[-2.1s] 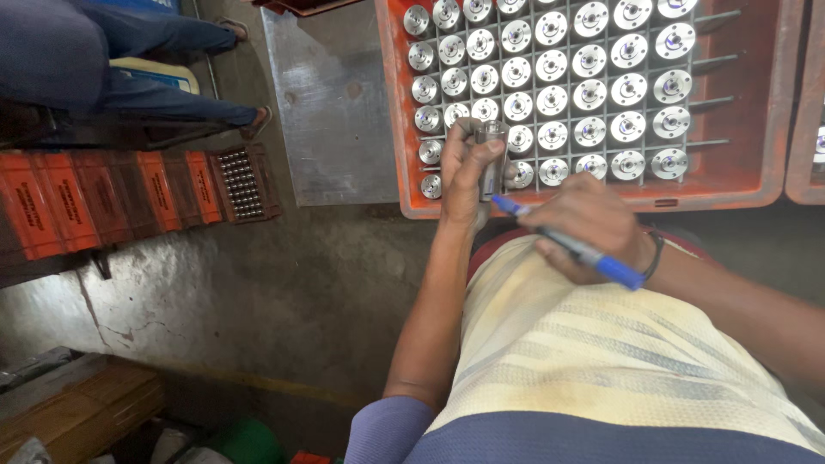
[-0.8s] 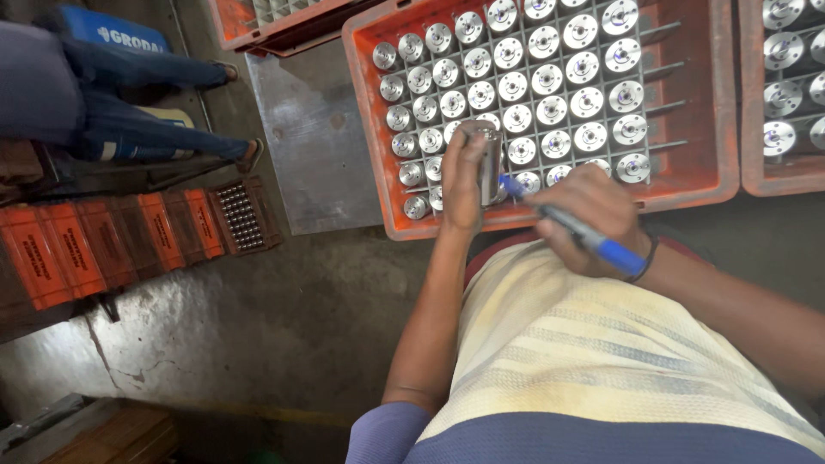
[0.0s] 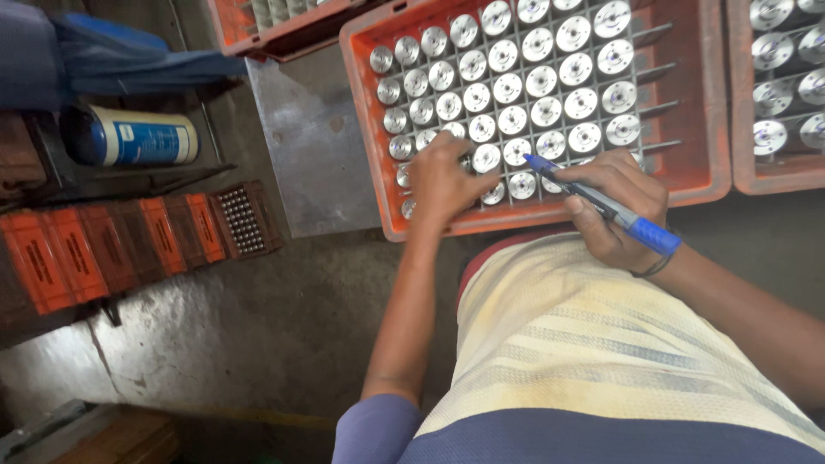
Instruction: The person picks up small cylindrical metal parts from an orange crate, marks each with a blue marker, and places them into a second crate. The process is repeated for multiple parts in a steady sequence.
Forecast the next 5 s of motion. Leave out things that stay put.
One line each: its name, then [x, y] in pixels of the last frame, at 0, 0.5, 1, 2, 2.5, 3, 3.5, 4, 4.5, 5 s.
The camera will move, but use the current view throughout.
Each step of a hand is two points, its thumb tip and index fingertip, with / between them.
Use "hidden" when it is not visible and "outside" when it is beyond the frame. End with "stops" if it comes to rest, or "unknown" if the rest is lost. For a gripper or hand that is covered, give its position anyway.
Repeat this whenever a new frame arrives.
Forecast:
blue marker: [602, 204] [566, 241] [603, 221] [596, 235] [651, 221] [609, 248] [630, 234] [672, 220] [646, 221] [624, 243]
cylindrical metal part: hidden [496, 159] [476, 161] hidden hidden hidden [476, 160] stops
cylindrical metal part: [486, 159] [486, 159] [486, 159] [531, 155] [512, 156] hidden hidden hidden [495, 152] [495, 152]
cylindrical metal part: [517, 152] [517, 152] [517, 152] [517, 152] [517, 152] [542, 132] [552, 153] [541, 146] hidden hidden
cylindrical metal part: [550, 144] [550, 144] [550, 144] [550, 144] [550, 144] [550, 144] [550, 144] [550, 144] [572, 140] [574, 143]
left hand: [491, 172]/[470, 147] [481, 136]/[505, 133] [486, 167]/[467, 147] [521, 131]/[525, 124] [517, 177]/[503, 144] [514, 105]/[543, 101] [547, 130]/[548, 120] [571, 156]/[539, 130] [557, 102]/[578, 104] [563, 113]/[571, 108]
right hand: [570, 196]/[566, 175] [535, 234]/[530, 219] [571, 209]/[565, 188] [564, 223]/[562, 202] [616, 208]/[617, 184] [579, 237]/[578, 215] [593, 224]/[593, 201] [640, 205]/[643, 181] [614, 206]/[619, 184] [598, 230]/[595, 211]

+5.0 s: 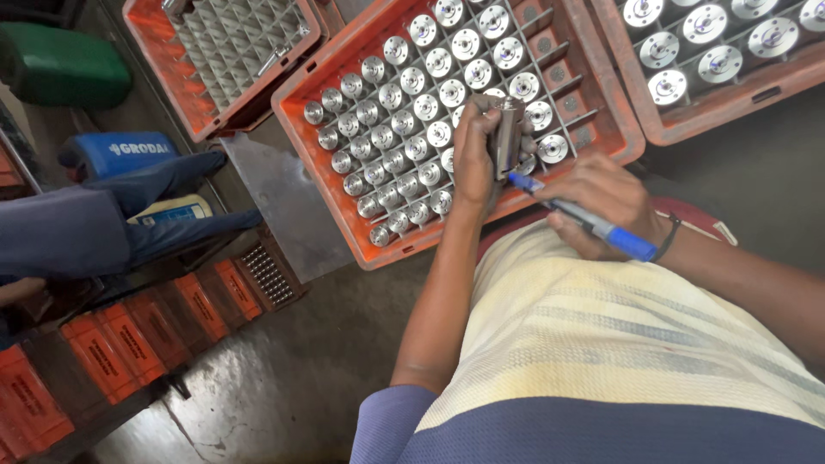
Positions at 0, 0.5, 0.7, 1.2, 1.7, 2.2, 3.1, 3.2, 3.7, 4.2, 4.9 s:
blue marker: [581, 217] [621, 186] [617, 201] [580, 224] [623, 204] [618, 192] [623, 200] [584, 235] [571, 223] [602, 203] [549, 207]
cylindrical metal part: hidden hidden [493, 146] [503, 144] [514, 168] stops
cylindrical metal part: hidden hidden hidden hidden hidden [463, 188] [467, 165] [480, 151] [489, 156] [470, 192] [470, 192]
cylindrical metal part: hidden hidden hidden hidden hidden hidden hidden hidden hidden [435, 170] [468, 160]
left hand: [494, 109]/[504, 101] [537, 173]/[501, 170] [490, 153]/[500, 119] [501, 119]/[501, 109] [477, 150]/[488, 134] [451, 144]/[480, 179] [429, 174]/[463, 140] [448, 128]/[487, 119] [492, 132]/[487, 121] [447, 168]/[446, 150] [449, 139]/[474, 132]
right hand: [553, 211]/[546, 193] [586, 178]/[584, 156] [580, 189]/[574, 170] [549, 222]/[544, 201] [587, 196]/[585, 173] [584, 185]/[577, 162] [579, 194]/[571, 169] [549, 223]/[544, 204] [537, 221]/[530, 201] [565, 193]/[559, 172] [517, 204]/[507, 187]

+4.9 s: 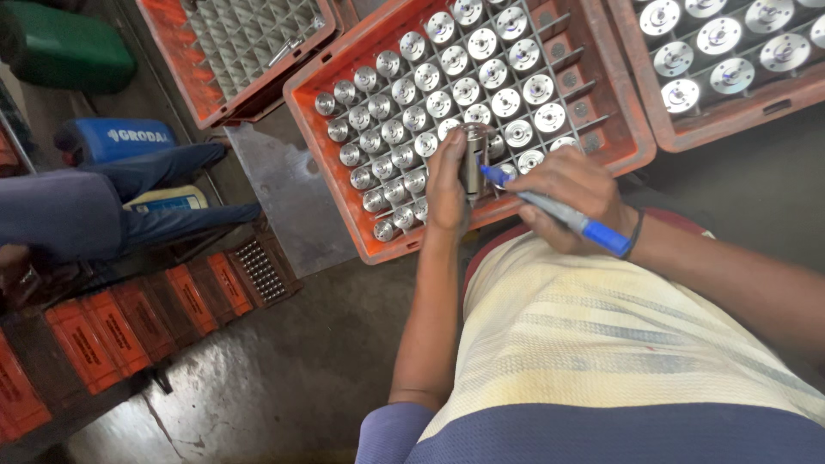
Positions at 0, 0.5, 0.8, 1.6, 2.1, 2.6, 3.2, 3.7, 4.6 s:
blue marker: [556, 209] [552, 240] [573, 208] [531, 231] [546, 209] [542, 203] [502, 235] [519, 209] [498, 227]
cylindrical metal part: [474, 161] [470, 169] [452, 199] hidden hidden hidden hidden hidden hidden
cylindrical metal part: hidden hidden hidden [453, 168] [434, 189] [455, 184] stops
cylindrical metal part: hidden hidden hidden hidden hidden [408, 209] [421, 188] [420, 211] [420, 211]
cylindrical metal part: hidden hidden hidden hidden hidden hidden hidden [388, 211] [420, 195]
left hand: [457, 139]/[482, 133] [458, 147]/[473, 140] [436, 184]/[437, 176] [437, 144]/[458, 141] [447, 185]/[438, 174] [431, 217]/[411, 201] [416, 160]/[428, 156] [396, 207]/[402, 197] [396, 172]/[415, 165]
right hand: [524, 204]/[515, 187] [521, 238]/[513, 221] [540, 202]/[534, 182] [500, 232]/[494, 217] [511, 206]/[504, 189] [509, 198]/[502, 184] [478, 233]/[469, 223] [490, 204]/[483, 188] [468, 232]/[457, 217]

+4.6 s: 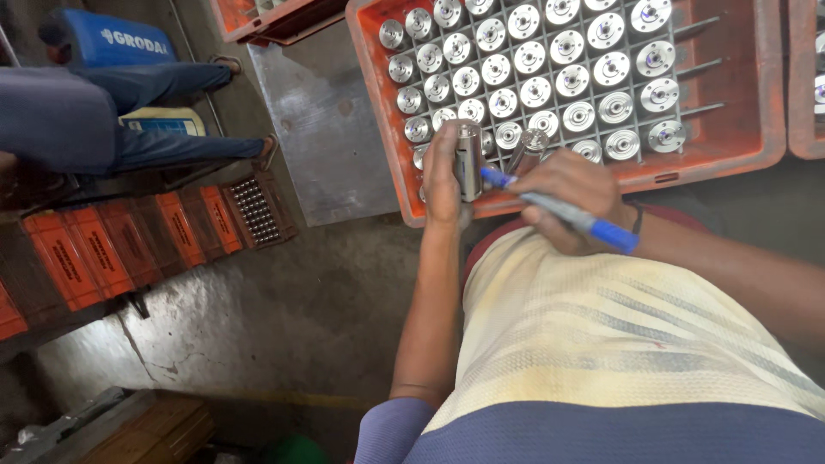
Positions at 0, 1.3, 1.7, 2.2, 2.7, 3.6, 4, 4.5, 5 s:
blue marker: [559, 210] [577, 201] [593, 194] [602, 184] [585, 203] [559, 215] [540, 174] [591, 171] [535, 223]
cylindrical metal part: [468, 160] [458, 181] stops
cylindrical metal part: hidden [434, 189] [406, 204] [449, 190] [416, 188] [431, 171] [427, 195] [433, 188] [433, 188]
cylindrical metal part: hidden hidden hidden hidden hidden hidden [428, 160] [437, 146] [447, 132]
left hand: [444, 130]/[463, 126] [430, 191]/[420, 182] [407, 195]/[385, 160] [445, 179]/[438, 169] [387, 187]/[410, 158] [439, 164]/[431, 150] [435, 192]/[416, 176] [435, 147]/[404, 125] [435, 124]/[443, 101]
right hand: [523, 210]/[516, 191] [544, 197]/[537, 176] [557, 189]/[550, 170] [567, 178]/[559, 160] [547, 194]/[540, 183] [525, 213]/[515, 195] [519, 182]/[507, 152] [553, 161]/[549, 142] [509, 214]/[500, 200]

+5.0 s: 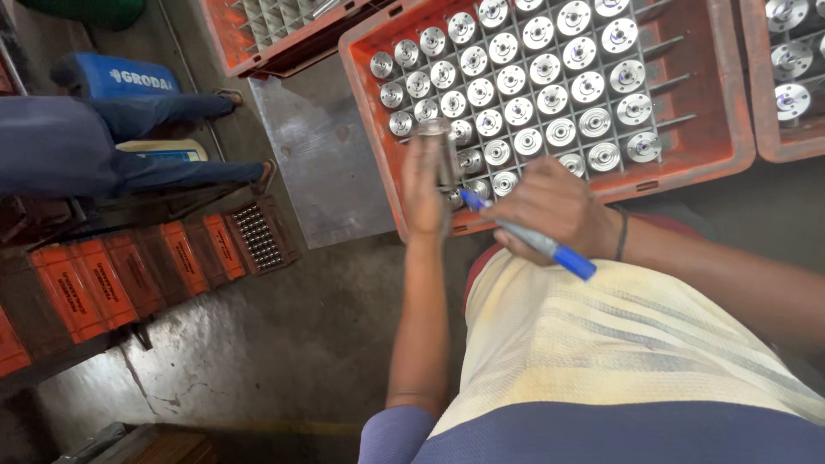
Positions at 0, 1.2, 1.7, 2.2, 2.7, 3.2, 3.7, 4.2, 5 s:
blue marker: [527, 235] [559, 201] [540, 203] [538, 225] [566, 192] [597, 174] [602, 171] [607, 169] [549, 226]
cylindrical metal part: hidden hidden [469, 154] [465, 155] [446, 145] hidden hidden hidden hidden
cylindrical metal part: hidden hidden hidden hidden hidden [421, 144] [424, 168] [446, 141] hidden
left hand: [428, 145]/[435, 123] [446, 151]/[415, 131] [448, 134]/[457, 118] [450, 140]/[462, 130] [474, 150]/[443, 130] [432, 146]/[395, 123] [430, 169]/[439, 148] [470, 145]/[438, 126] [476, 131]/[477, 127]
right hand: [502, 228]/[492, 214] [527, 195]/[521, 177] [512, 199]/[505, 181] [510, 222]/[502, 205] [532, 185]/[529, 164] [562, 165]/[561, 146] [566, 162]/[565, 141] [571, 159]/[568, 140] [523, 222]/[515, 203]

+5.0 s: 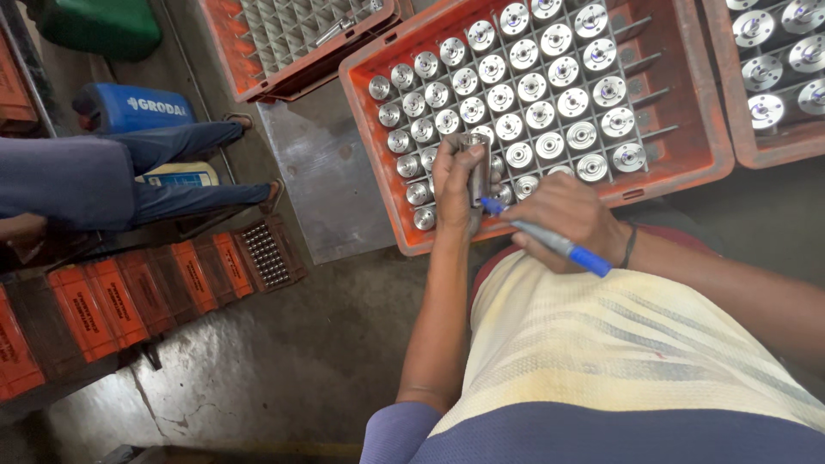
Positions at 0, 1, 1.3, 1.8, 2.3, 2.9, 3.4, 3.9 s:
blue marker: [544, 236] [561, 219] [572, 208] [593, 202] [594, 213] [596, 203] [658, 154] [704, 176]
cylindrical metal part: hidden [488, 148] [493, 158] [471, 145] hidden hidden hidden hidden
cylindrical metal part: hidden hidden hidden hidden [482, 119] [514, 149] [500, 136] hidden
left hand: [472, 147]/[474, 142] [474, 117]/[494, 112] [477, 127]/[495, 122] [483, 147]/[462, 124] [473, 114]/[477, 96] [521, 122]/[519, 116] [520, 141]/[498, 116] [481, 135]/[483, 118]
right hand: [519, 232]/[510, 214] [537, 213]/[528, 201] [541, 203]/[535, 184] [562, 196]/[558, 174] [563, 202]/[559, 184] [564, 197]/[560, 179] [617, 149]/[613, 129] [661, 173]/[650, 155]

